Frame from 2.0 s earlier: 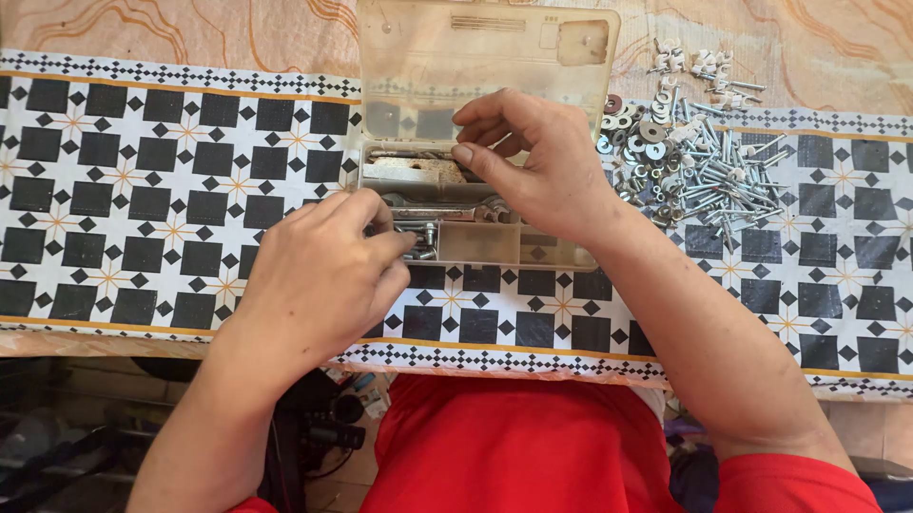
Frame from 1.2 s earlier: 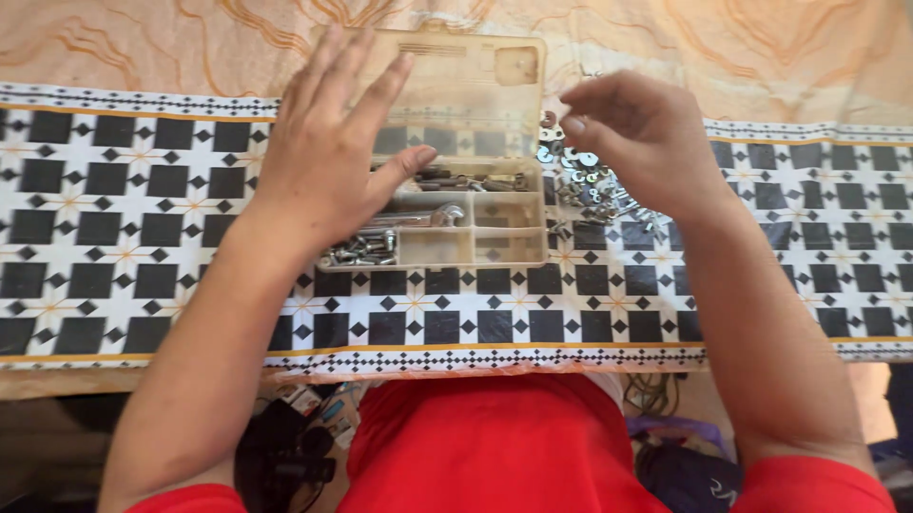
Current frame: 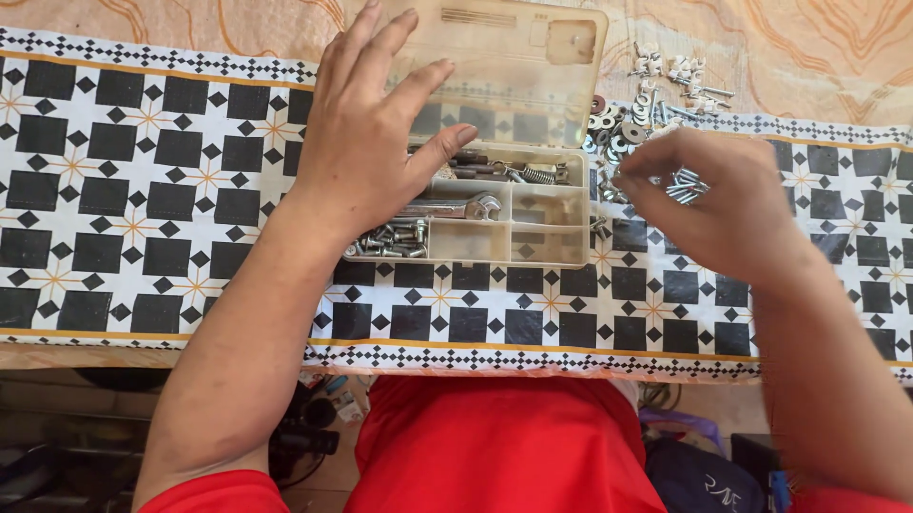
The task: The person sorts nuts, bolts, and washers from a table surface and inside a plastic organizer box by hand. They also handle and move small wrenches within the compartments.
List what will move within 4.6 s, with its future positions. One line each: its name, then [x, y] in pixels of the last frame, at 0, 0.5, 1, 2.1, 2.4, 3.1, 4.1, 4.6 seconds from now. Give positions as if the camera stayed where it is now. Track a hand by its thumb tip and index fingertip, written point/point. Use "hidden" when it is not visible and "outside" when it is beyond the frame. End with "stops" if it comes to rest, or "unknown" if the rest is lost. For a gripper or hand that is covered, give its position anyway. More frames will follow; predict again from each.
short silver bolt: [616, 178] [459, 112] [438, 144] [408, 237] [407, 239] [411, 240] hidden hidden
left hand: [466, 135]/[444, 68] [451, 137]/[457, 97] [430, 152]/[428, 134] [396, 246]/[393, 235] [396, 244]/[393, 239] [393, 243]/[393, 235] [379, 249]/[377, 249] [388, 248]/[394, 250]
right hand: [626, 178]/[633, 165] [477, 112]/[482, 93] [474, 118]/[480, 101] [469, 123]/[471, 103] [469, 124]/[470, 106] [466, 132]/[468, 110] stops

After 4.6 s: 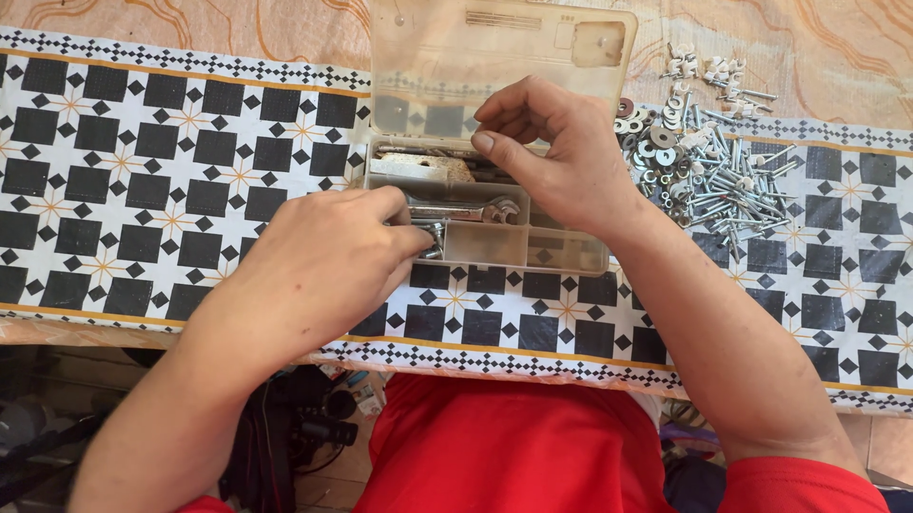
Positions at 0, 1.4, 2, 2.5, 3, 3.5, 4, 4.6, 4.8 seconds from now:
short silver bolt: hidden hidden hidden hidden [699, 224] [694, 222] [629, 153] [490, 106] [487, 104]
left hand: [403, 251]/[409, 253] [425, 242]/[421, 230] [435, 211]/[427, 186] [503, 126]/[498, 43] [511, 127]/[490, 60] [507, 124]/[486, 66] [504, 121]/[485, 56] [459, 100]/[476, 75] [469, 134]/[485, 89]
right hand: [484, 139]/[486, 119] [481, 140]/[486, 121] [494, 130]/[495, 107] [695, 140]/[705, 117] [714, 212]/[690, 202] [702, 215]/[695, 203] [634, 161]/[641, 141] [507, 112]/[504, 94] [507, 115]/[507, 94]

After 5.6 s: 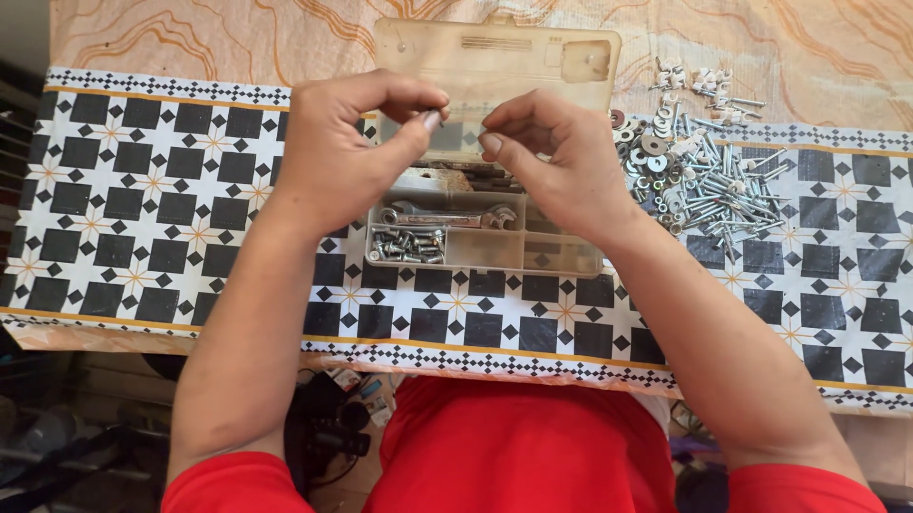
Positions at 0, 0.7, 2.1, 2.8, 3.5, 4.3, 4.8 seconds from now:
short silver bolt: [441, 114] [425, 227] hidden hidden hidden hidden hidden
short silver bolt: hidden hidden hidden hidden hidden [655, 217] [636, 213]
left hand: [429, 119]/[438, 102] [414, 233]/[418, 220] [404, 253]/[415, 234] [402, 254]/[416, 234] [464, 157]/[464, 126] [480, 150]/[468, 109] [488, 144]/[465, 109]
right hand: [491, 142]/[493, 126] [489, 146]/[491, 129] [487, 153]/[487, 132] [489, 152]/[491, 131] [670, 199]/[664, 175] [675, 222]/[672, 209] [656, 218]/[642, 208]

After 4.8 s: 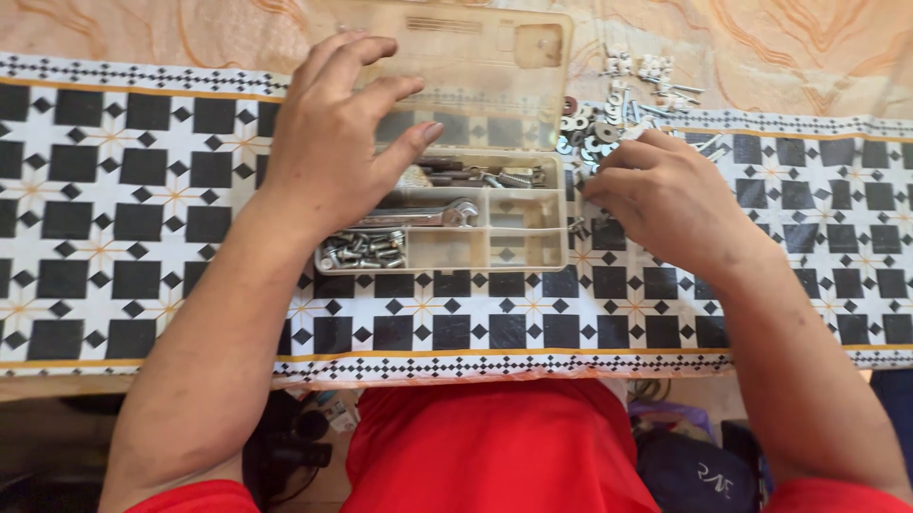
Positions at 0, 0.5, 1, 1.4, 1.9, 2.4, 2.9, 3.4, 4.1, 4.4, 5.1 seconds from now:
short silver bolt: [582, 194] [547, 147] [428, 100] [416, 111] [378, 135] [341, 227] [344, 233] hidden hidden hidden hidden
left hand: [434, 127]/[408, 89] [427, 127]/[407, 89] [405, 131]/[414, 75] [409, 124]/[409, 100] [371, 145]/[373, 120] [336, 236]/[329, 221] [337, 246]/[328, 228] [320, 252]/[333, 238] [321, 251]/[334, 240] [323, 253]/[336, 236] [318, 239]/[325, 227]
right hand: [601, 198]/[588, 189] [551, 157]/[549, 136] [440, 113]/[437, 83] [434, 116]/[443, 98] [438, 108]/[441, 91] [428, 114]/[433, 97] [426, 120]/[432, 101] [423, 119]/[429, 102] [423, 122]/[428, 105] [425, 121]/[431, 105] [438, 117]/[438, 100]

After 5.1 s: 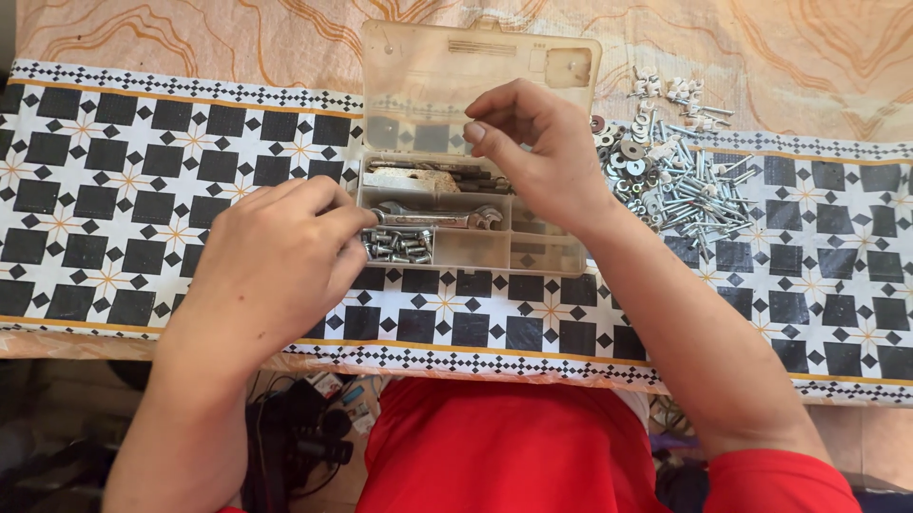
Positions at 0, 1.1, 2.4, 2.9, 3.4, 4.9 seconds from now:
short silver bolt: hidden [670, 171] [478, 137] [440, 137] [414, 239] [403, 256]
left hand: [356, 236]/[364, 226] [354, 216]/[372, 180] [477, 152]/[482, 118] [463, 144]/[465, 124] [402, 246]/[413, 225] [386, 263]/[388, 251]
right hand: [472, 130]/[474, 115] [673, 182]/[679, 161] [496, 137]/[500, 84] [499, 136]/[492, 86] [493, 145]/[486, 96] [489, 150]/[479, 103]

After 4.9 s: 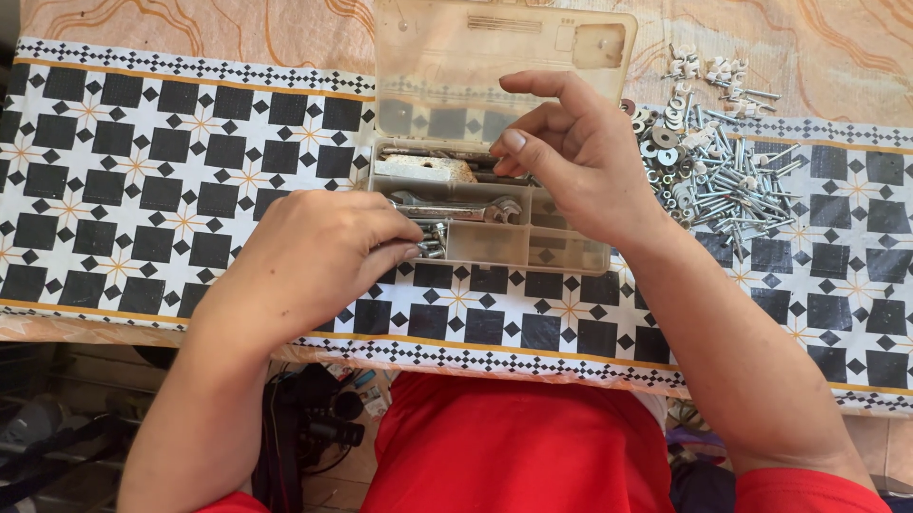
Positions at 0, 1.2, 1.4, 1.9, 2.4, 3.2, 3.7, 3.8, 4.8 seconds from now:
small silver screw: [629, 236] [629, 236] [629, 236] [629, 236] [629, 236] [629, 236] [639, 240] [650, 237] [645, 198]
left hand: [408, 250]/[410, 238] [434, 262]/[414, 265] [435, 262]/[415, 263] [435, 250]/[419, 253] [427, 232]/[416, 233] [471, 127]/[471, 92] [472, 127]/[470, 92] [473, 126]/[471, 92] [479, 129]/[468, 95]
right hand: [517, 137]/[507, 87] [513, 140]/[502, 97] [514, 137]/[502, 96] [517, 135]/[506, 94] [616, 88]/[611, 44] [662, 246]/[652, 225] [650, 252]/[640, 232] [657, 245]/[647, 228] [654, 195]/[656, 183]

